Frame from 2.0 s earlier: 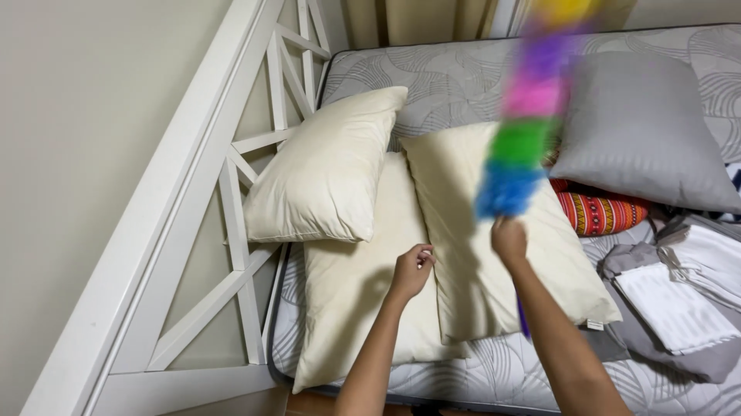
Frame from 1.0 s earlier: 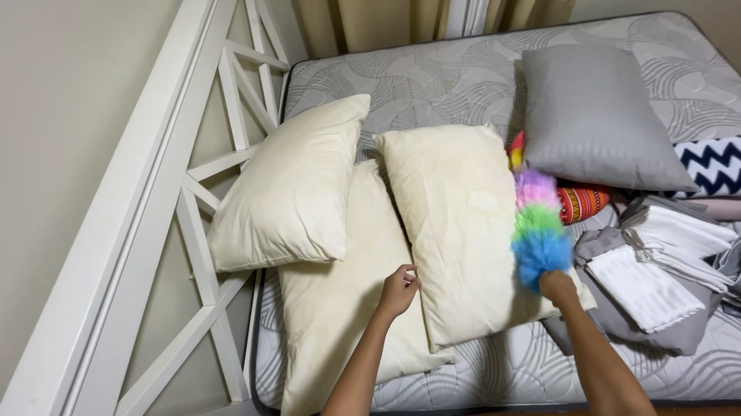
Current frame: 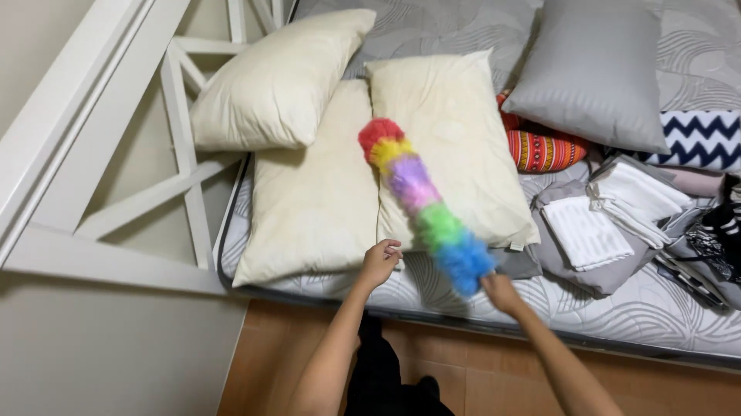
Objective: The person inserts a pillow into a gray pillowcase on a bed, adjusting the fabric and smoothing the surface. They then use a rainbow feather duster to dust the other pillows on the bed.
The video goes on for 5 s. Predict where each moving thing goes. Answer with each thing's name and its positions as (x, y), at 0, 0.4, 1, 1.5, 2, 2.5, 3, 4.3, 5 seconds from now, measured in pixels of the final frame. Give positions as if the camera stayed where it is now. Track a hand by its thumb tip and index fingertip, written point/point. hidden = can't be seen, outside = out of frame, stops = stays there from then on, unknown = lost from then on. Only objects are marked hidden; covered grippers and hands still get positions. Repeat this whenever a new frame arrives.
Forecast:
rainbow feather duster: (439, 225) (622, 143) (494, 193) (503, 264) (705, 115) (412, 214) (530, 22) (499, 165) (413, 120)
left hand: (397, 255)/(400, 245) (402, 277)/(404, 267) (390, 284)/(391, 275) (455, 289)/(457, 281) (436, 270)/(440, 262) (378, 225)/(382, 219) (372, 169)/(377, 164) (419, 203)/(422, 199) (407, 203)/(409, 207)
right hand: (482, 278)/(486, 285) (546, 235)/(541, 248) (530, 258)/(529, 257) (506, 309)/(511, 315) (616, 216)/(593, 234) (426, 267)/(431, 276) (484, 126)/(472, 143) (506, 212)/(507, 227) (424, 182)/(428, 197)

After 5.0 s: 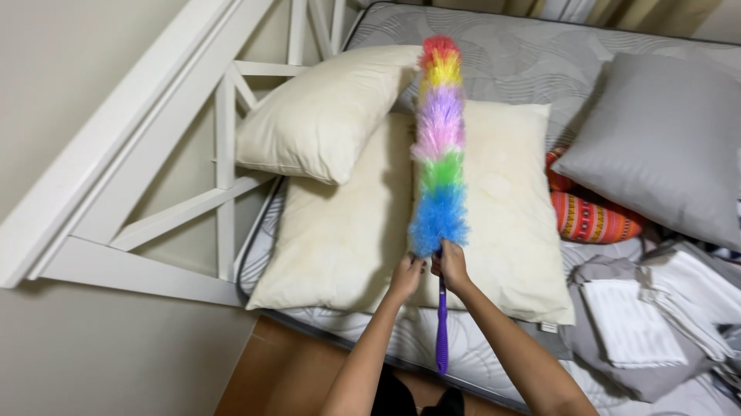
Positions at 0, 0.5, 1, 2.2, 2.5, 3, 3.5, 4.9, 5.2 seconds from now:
rainbow feather duster: (441, 172) (391, 150) (348, 183) stops
cream pillow: (492, 208) (492, 208) (492, 208) (482, 188) (504, 140) (522, 141) (598, 147) (522, 236) (525, 226)
left hand: (421, 255)/(423, 258) (344, 206)/(346, 203) (392, 213)/(393, 199) (471, 189)/(468, 183) (472, 187)/(475, 177) (433, 174)/(415, 138) (502, 120)/(481, 42) (463, 247)/(430, 204) (444, 229)/(425, 215)
right hand: (442, 238)/(444, 256) (365, 193)/(358, 204) (397, 226)/(395, 223) (521, 256)/(508, 256) (553, 201)/(521, 198) (627, 153)/(584, 143) outside (636, 182)/(607, 191) (638, 182)/(620, 180)

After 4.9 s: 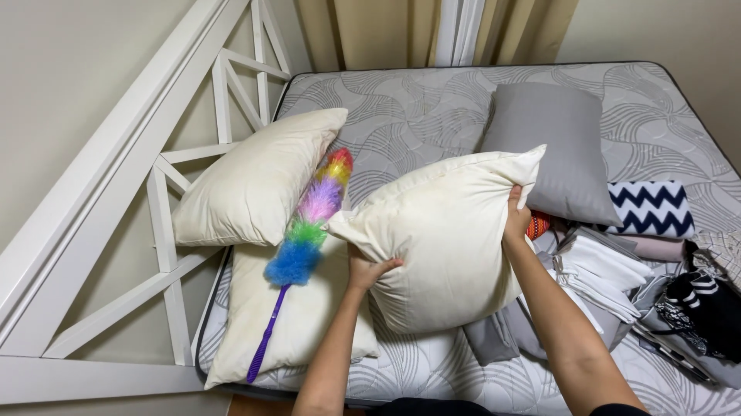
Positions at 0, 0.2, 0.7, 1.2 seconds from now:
cream pillow: (440, 243) (442, 234) (436, 164) (331, 196)
left hand: (399, 262)/(367, 232) (384, 250)/(369, 243) (357, 191)/(352, 189) (327, 220)/(286, 206)
right hand: (514, 185)/(501, 195) (512, 185)/(506, 185) (506, 163)/(507, 165) (371, 228)/(368, 209)

